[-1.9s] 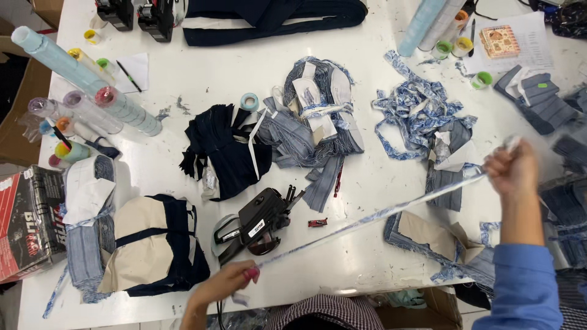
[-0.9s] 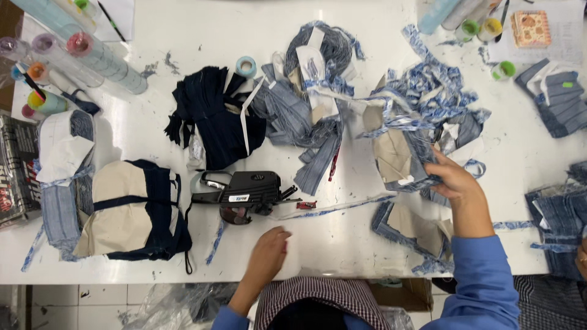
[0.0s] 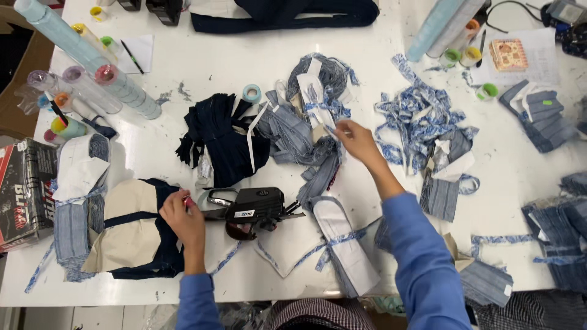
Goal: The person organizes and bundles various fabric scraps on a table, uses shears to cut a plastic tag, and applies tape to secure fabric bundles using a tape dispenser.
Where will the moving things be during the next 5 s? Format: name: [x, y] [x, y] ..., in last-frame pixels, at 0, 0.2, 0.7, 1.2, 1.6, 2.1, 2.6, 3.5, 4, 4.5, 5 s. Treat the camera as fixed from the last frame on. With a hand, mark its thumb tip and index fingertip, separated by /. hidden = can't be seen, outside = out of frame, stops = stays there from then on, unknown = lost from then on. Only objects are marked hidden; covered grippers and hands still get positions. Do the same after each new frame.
denim bundle with rounded white pattern paper: [345, 244] [345, 244] [345, 244] [345, 244] [345, 244] [345, 244] [341, 242] [421, 234] stops
long denim bundle with white label paper: [463, 268] [463, 268] [436, 255] [430, 263] [363, 254] [310, 258] [259, 268] [344, 252] [335, 236] [329, 233] [327, 234]
small red plastic packet: [187, 199] [188, 194] [189, 186] stops
left hand: [192, 207]/[192, 199] [188, 195]/[188, 186] [317, 262]/[317, 255] [348, 283]/[347, 273] [362, 217]/[341, 199] [313, 274]/[263, 244] [267, 300]/[250, 283] [331, 245]/[296, 230] [333, 249]/[311, 228] [326, 249]/[306, 226] [317, 247]/[300, 226]
right hand: [330, 138]/[338, 131] [302, 120]/[325, 104] [436, 277]/[435, 243] [431, 293]/[441, 249] [379, 246]/[402, 215] [376, 267]/[359, 266] [347, 265]/[354, 254] [357, 307]/[369, 267] [364, 270]/[367, 254] [452, 247]/[466, 244] [564, 262]/[525, 263]

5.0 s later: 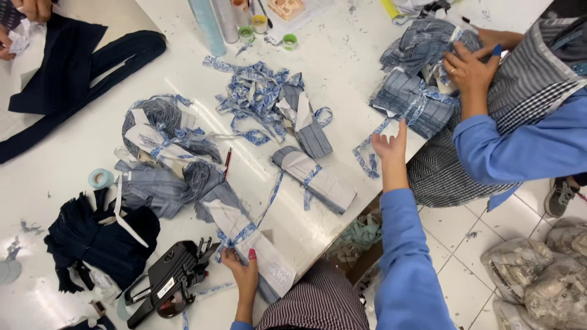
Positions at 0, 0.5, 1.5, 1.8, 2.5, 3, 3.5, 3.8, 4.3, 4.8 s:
denim bundle with rounded white pattern paper: [315, 179] [315, 179] [315, 179] [315, 179] [283, 184] [276, 221] [265, 222] [265, 222] [265, 222] hidden
long denim bundle with white label paper: [248, 240] [248, 246] [199, 283] [248, 251] stops
short denim bundle with folded white paper: [305, 121] [305, 121] [305, 121] [305, 121] [305, 121] [305, 121] [303, 127] [281, 165] [259, 230] [259, 230]
narrow denim bundle with white paper: [160, 148] [160, 148] [160, 148] [160, 148] [160, 148] [160, 148] [160, 148] [160, 148] [160, 148] [132, 149]
rectangular striped denim bundle: [415, 103] [406, 100] [255, 240] [255, 240] [255, 240] [255, 240] [255, 240] [255, 240] hidden hidden
left hand: [250, 256]/[226, 252] [242, 258]/[223, 254] [238, 306]/[219, 279] [252, 265]/[216, 257] [245, 257]/[217, 259] [244, 257]/[212, 262] [223, 271]/[217, 264] [233, 267]/[206, 262] [242, 266]/[217, 260] [205, 302]/[187, 299]
right hand: [403, 124]/[393, 142] [421, 99]/[414, 105] outside/[227, 270] [275, 277]/[276, 253] [294, 199]/[300, 184] [285, 211]/[303, 211] [304, 137]/[314, 117] [308, 189]/[299, 144] [279, 201]/[282, 198] [150, 168]/[154, 143]

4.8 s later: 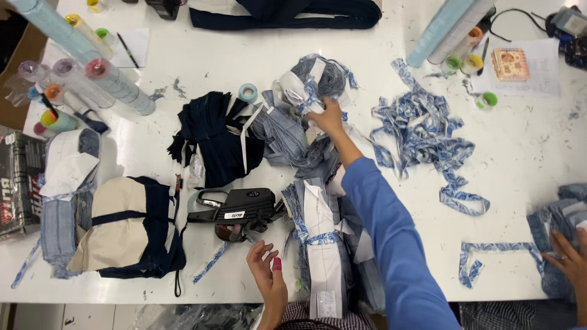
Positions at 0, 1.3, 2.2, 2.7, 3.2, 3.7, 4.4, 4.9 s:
long blue-and-white fabric strip: [213, 261] [213, 261] [213, 261] [213, 261] [213, 261] [213, 261] [213, 261] [294, 245]
long denim bundle with white label paper: [318, 246] [325, 249] [313, 207] stops
narrow denim bundle with white paper: [301, 93] [363, 247] [359, 256] [359, 256] [359, 256] hidden hidden hidden
large curved frayed denim bundle: [293, 128] [293, 128] [301, 102] [341, 63] [501, 286] [349, 291] [342, 252] [350, 251]
left hand: [274, 263]/[264, 248] [324, 254]/[303, 231] [307, 172]/[307, 154] [261, 164]/[261, 143] outside/[447, 219] outside [301, 247]/[301, 232] [278, 264]/[272, 260]
right hand: [304, 119]/[320, 101] [356, 256]/[373, 249] [296, 117]/[323, 91] [335, 54]/[397, 20] unknown

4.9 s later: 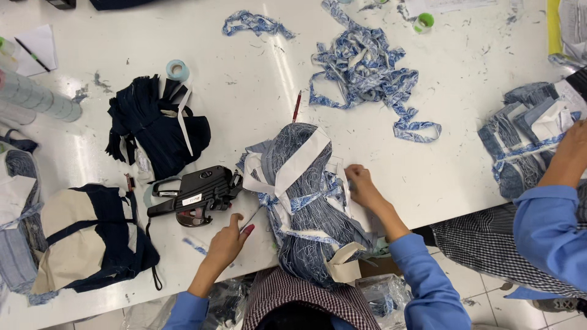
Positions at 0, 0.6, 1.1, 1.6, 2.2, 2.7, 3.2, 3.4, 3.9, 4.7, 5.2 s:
long blue-and-white fabric strip: [257, 213] [326, 168] [328, 183] [344, 205] [325, 204] [322, 196] [318, 218] [318, 230] [335, 206] [309, 203] [311, 197]
left hand: [247, 235]/[242, 232] [335, 195]/[344, 172] [341, 200]/[339, 191] [340, 211]/[334, 204] [327, 209]/[325, 204] [316, 213]/[309, 211] [303, 228]/[300, 235] [299, 242]/[292, 243] [322, 214]/[313, 220] [310, 220]/[309, 219] [300, 225]/[305, 220]
right hand: [348, 193]/[342, 174] [368, 162]/[366, 170] [330, 201]/[329, 204] [365, 214]/[365, 211] [332, 216]/[333, 215] [343, 199]/[338, 199] [325, 213]/[341, 224] [341, 211]/[354, 223] [357, 197]/[359, 217] [314, 222]/[314, 218] [328, 214]/[321, 212]

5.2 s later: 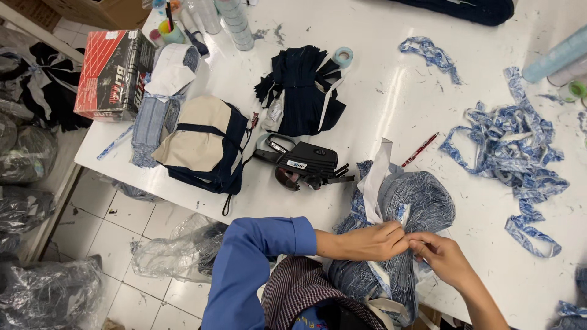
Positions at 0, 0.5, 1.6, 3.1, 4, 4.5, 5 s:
long blue-and-white fabric strip: [404, 225] [396, 237] [397, 93] hidden hidden hidden hidden
long denim bundle with white label paper: [362, 192] [362, 192] [383, 63] hidden hidden hidden hidden
large curved frayed denim bundle: [390, 238] [397, 236] [396, 113] hidden hidden hidden hidden
small red plastic packet: [254, 120] [254, 120] [254, 120] [282, 247] outside hidden hidden
left hand: [399, 241]/[404, 240] [364, 231]/[358, 211] [371, 95]/[364, 91] [260, 276]/[255, 266] outside unknown
right hand: [413, 249]/[405, 244] [432, 265]/[417, 259] [440, 114]/[425, 125] [276, 252]/[271, 242] outside outside outside

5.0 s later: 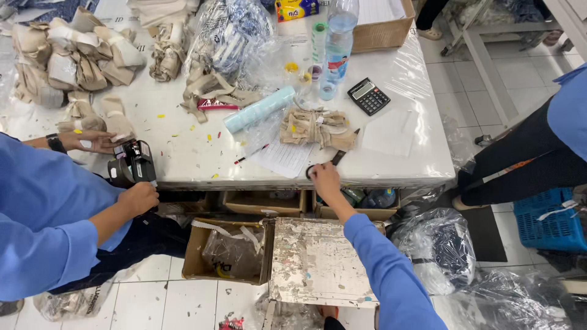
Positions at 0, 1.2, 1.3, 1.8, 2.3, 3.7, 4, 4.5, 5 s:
small red plastic packet: hidden [335, 223] [336, 223] [328, 224] [334, 240] [338, 237] [337, 237] [343, 234] [345, 239]
large black shears: [328, 163] [366, 277] [366, 278] [377, 279] [390, 317] [387, 316] [389, 318] [401, 322] [400, 321]
left hand: [170, 211]/[175, 207] [339, 236]/[328, 217] [341, 238]/[328, 219] [331, 238]/[327, 218] [335, 254]/[329, 234] [344, 248]/[332, 228] [345, 248]/[333, 229] [347, 245]/[341, 230] [349, 249]/[346, 236]
right hand: [311, 180]/[317, 178] [366, 312]/[370, 316] [365, 311]/[368, 318] [382, 320]/[383, 320] outside outside outside outside outside

